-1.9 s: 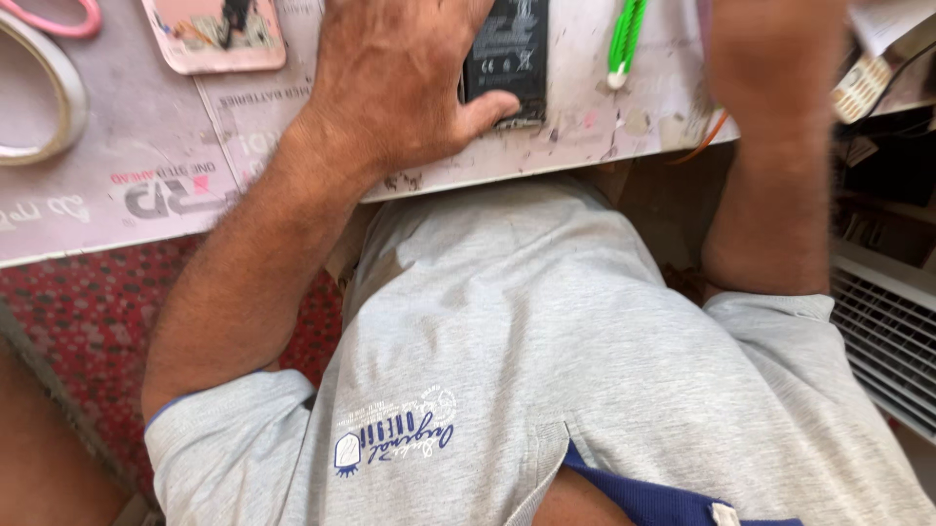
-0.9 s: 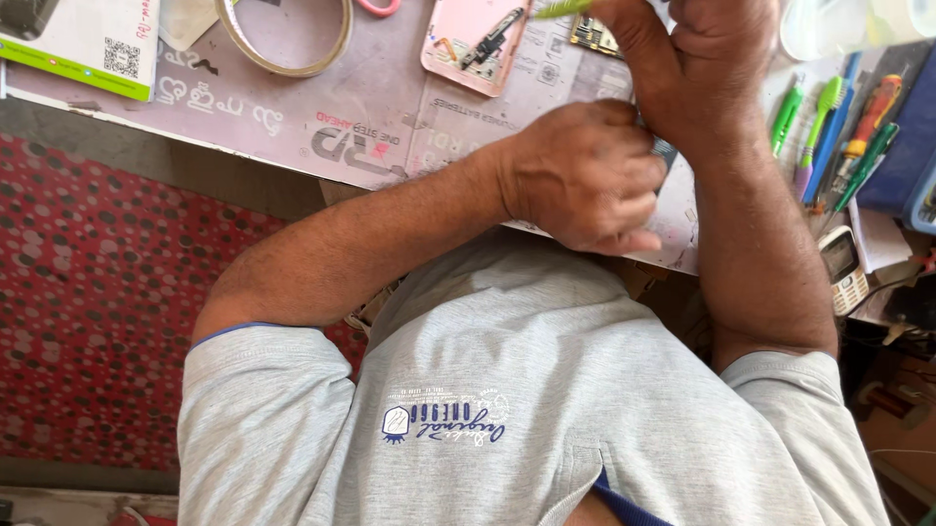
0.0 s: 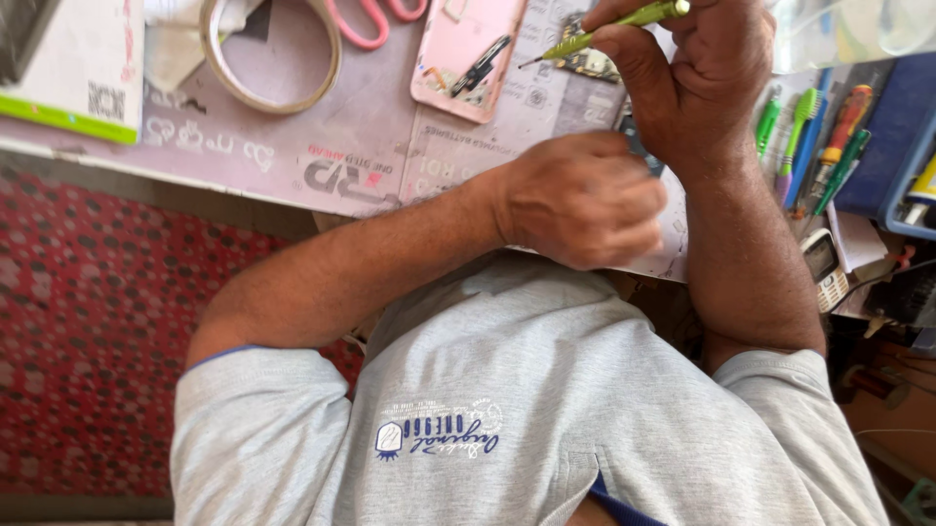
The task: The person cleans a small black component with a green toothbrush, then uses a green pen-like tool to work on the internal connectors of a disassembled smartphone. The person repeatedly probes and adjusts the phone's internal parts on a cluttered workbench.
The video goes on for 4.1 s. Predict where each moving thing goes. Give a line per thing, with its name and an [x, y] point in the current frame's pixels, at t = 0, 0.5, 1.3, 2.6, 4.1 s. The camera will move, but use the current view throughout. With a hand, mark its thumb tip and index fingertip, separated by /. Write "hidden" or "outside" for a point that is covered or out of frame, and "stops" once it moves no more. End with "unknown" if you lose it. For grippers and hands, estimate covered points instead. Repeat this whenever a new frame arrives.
lime green precision screwdriver: [607, 34] [861, 80] [816, 101] [823, 115] [807, 141]
left hand: [652, 239]/[615, 219] [701, 109]/[688, 69] [682, 100]/[679, 99] [690, 112]/[676, 115] [644, 129]/[639, 104]
right hand: [604, 40]/[645, 5] [869, 86]/outside [806, 114]/outside [785, 133]/outside [776, 157]/[919, 109]

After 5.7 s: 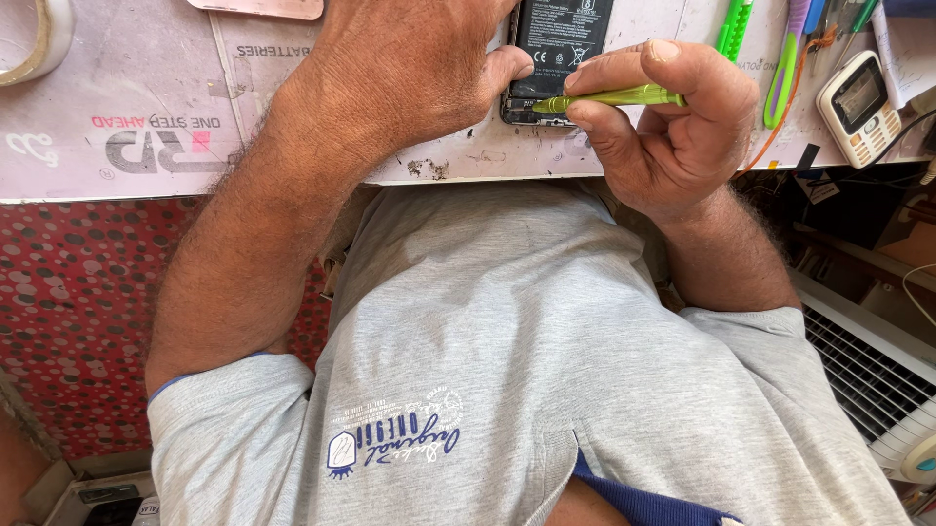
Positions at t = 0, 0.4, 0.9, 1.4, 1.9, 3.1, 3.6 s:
lime green precision screwdriver: [611, 99] [583, 109] [546, 118] [549, 128] hidden hidden [570, 126]
right hand: [577, 117]/[661, 53] [545, 128]/[615, 66] [556, 119]/[565, 92] [540, 146]/[561, 100] [532, 152]/[556, 109] [532, 142]/[546, 108] [530, 134]/[564, 79]

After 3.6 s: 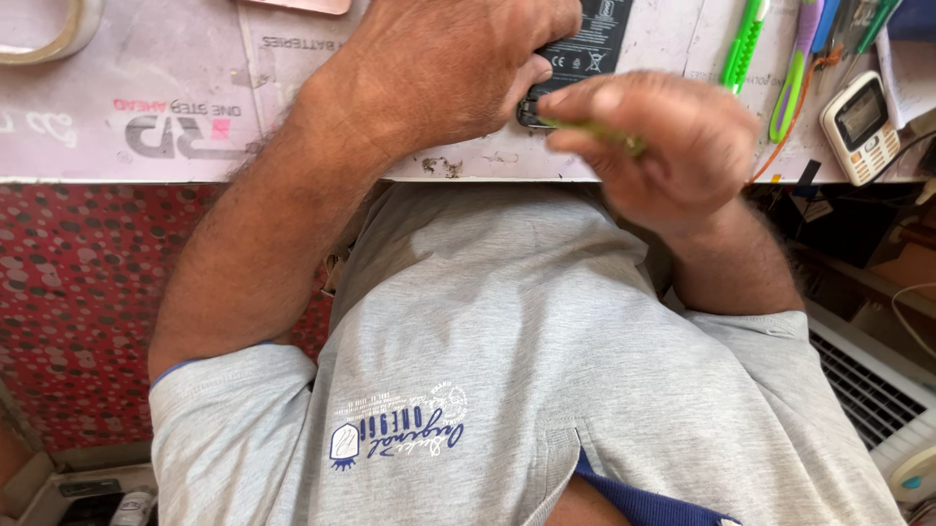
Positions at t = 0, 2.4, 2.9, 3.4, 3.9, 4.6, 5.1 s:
lime green precision screwdriver: [597, 131] hidden outside outside outside outside outside
left hand: [550, 68]/[546, 37] [549, 40]/[514, 62] outside outside outside outside outside

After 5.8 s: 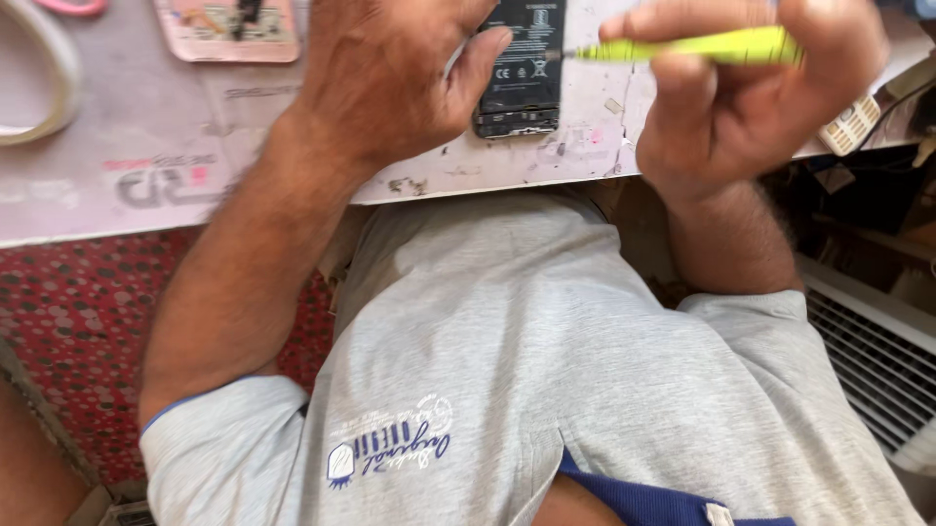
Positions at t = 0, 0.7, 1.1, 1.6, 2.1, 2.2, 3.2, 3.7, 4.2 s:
lime green precision screwdriver: [680, 50] [679, 98] [671, 79] [699, 63] [689, 60] [689, 60] [673, 54] [671, 53] [683, 86]
left hand: [489, 49]/[499, 10] [532, 104]/[522, 62] [524, 81]/[524, 71] [534, 75]/[518, 72] [536, 77]/[518, 75] [537, 77]/[518, 76] [525, 63]/[511, 72] [518, 60]/[507, 69] [508, 99]/[520, 33]
right hand: [679, 73]/outside [669, 121]/[781, 73] [663, 107]/[777, 50] [703, 96]/[826, 14] [689, 94]/[812, 10] [686, 94]/[810, 8] [668, 74]/[788, 4] [669, 72]/[789, 1] [676, 110]/[788, 52]

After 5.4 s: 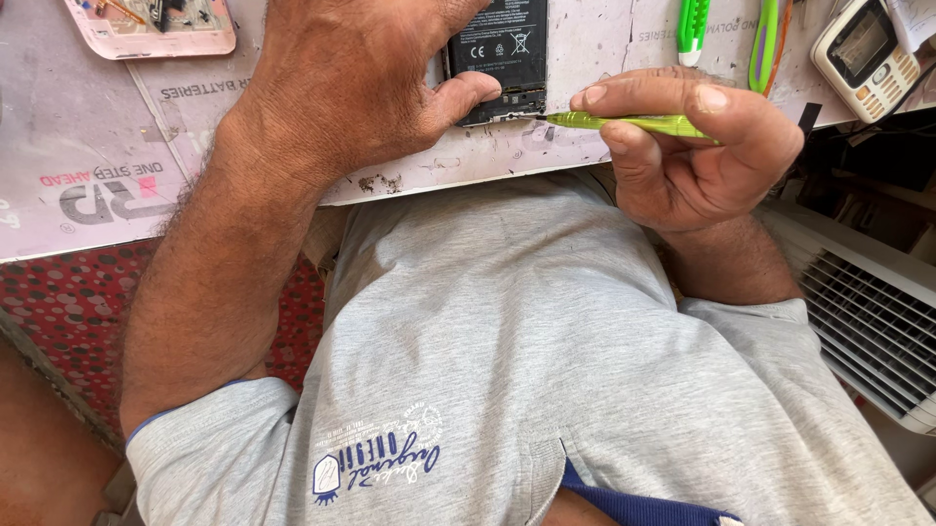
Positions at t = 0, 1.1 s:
right hand: [613, 135]/[707, 94] [632, 131]/[728, 88]

